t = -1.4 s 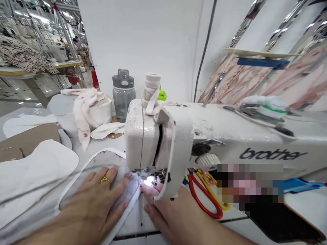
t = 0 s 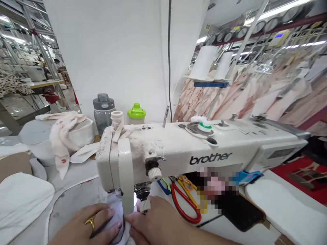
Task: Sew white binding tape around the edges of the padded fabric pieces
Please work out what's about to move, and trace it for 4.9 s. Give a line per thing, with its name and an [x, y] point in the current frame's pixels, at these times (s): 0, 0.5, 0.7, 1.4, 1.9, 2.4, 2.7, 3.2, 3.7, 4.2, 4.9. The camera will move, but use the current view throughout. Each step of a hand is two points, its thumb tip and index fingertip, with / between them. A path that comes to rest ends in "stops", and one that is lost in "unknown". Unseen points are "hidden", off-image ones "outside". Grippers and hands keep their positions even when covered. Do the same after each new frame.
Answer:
grey template with red marks: [84, 208] [87, 203] [85, 200] [84, 198] [80, 200] [76, 219] [86, 220] [104, 234] [115, 244] [114, 236] [100, 217]
white padded fabric piece: [84, 209] [87, 204] [85, 201] [84, 199] [79, 202] [76, 221] [86, 221] [104, 234] [115, 244] [114, 236] [100, 219]
right hand: [130, 235]/[131, 223] [133, 233]/[129, 225] [133, 232]/[129, 224] [130, 231]/[137, 230] [132, 231]/[136, 227] [132, 230]/[134, 227] [133, 230]/[134, 224] [131, 244]/[130, 235] [138, 222]/[137, 220] [141, 214]/[138, 214] [136, 217]/[142, 223]

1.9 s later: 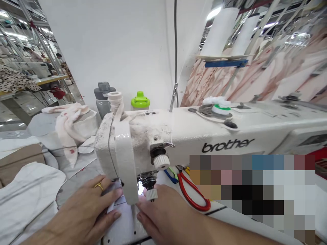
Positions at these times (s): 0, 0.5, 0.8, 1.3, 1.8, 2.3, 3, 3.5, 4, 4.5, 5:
grey template with red marks: [87, 187] [86, 204] [95, 204] [113, 217] [123, 225] [122, 219] [108, 202] [108, 198] [107, 192] [105, 184] [105, 177]
white padded fabric piece: [87, 189] [85, 205] [95, 206] [113, 217] [123, 225] [122, 219] [108, 204] [108, 200] [107, 194] [105, 185] [105, 179]
left hand: [117, 211]/[122, 191] [123, 230]/[125, 196] [112, 215]/[124, 197] [116, 229]/[128, 203] [123, 237]/[130, 202] [123, 224]/[129, 195] [118, 238]/[129, 215] [105, 235]/[124, 207] [96, 231]/[123, 203] [97, 213]/[120, 197] [103, 197]/[126, 189]
right hand: [138, 215]/[143, 211] [139, 214]/[141, 211] [139, 214]/[141, 209] [138, 227]/[137, 218] [144, 207]/[144, 205] [147, 200]/[144, 200] [143, 203]/[149, 207] [144, 202]/[146, 206] [144, 208]/[147, 212] [140, 213]/[141, 211] [138, 210]/[144, 211]

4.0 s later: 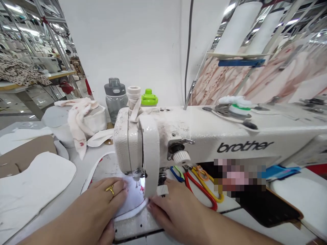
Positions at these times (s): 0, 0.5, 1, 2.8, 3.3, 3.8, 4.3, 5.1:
grey template with red marks: [115, 185] [113, 177] [113, 171] [103, 190] [102, 201] [107, 196] [102, 178] [99, 186]
white padded fabric piece: [115, 186] [113, 178] [113, 172] [103, 192] [102, 202] [107, 198] [102, 179] [99, 187]
left hand: [105, 220]/[130, 196] [105, 204]/[127, 191] [110, 189]/[133, 184] unknown
right hand: [151, 203]/[153, 207] [147, 208]/[147, 206] [145, 205]/[150, 206] [147, 203]/[148, 201] [147, 204]/[149, 203] [146, 208]/[145, 205] [144, 211]/[141, 202] [146, 206]/[145, 205]

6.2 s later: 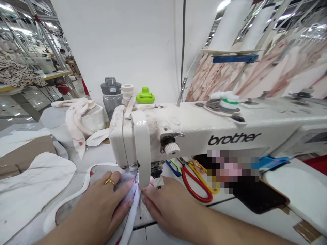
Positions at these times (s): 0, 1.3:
grey template with red marks: [97, 201] [110, 201]
white padded fabric piece: [97, 202] [110, 204]

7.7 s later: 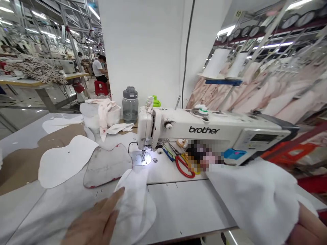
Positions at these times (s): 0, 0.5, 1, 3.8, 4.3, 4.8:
white fabric piece: [134, 206] [148, 209] [147, 212] hidden hidden hidden
white fabric piece: hidden [137, 204] [217, 195] [147, 206] [145, 208] [147, 210]
left hand: [111, 206]/[121, 191] [104, 221]/[119, 204] [124, 226]/[134, 214] unknown

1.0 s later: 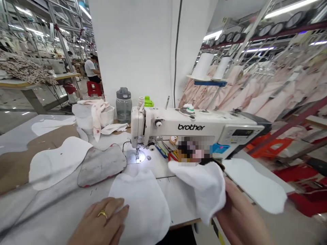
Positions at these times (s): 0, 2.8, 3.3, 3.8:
white fabric piece: [203, 185] [141, 201] [140, 203] [141, 204]
right hand: [218, 177]/[209, 178] [159, 177]/[150, 174] [161, 181]/[149, 179] [160, 183]/[150, 174]

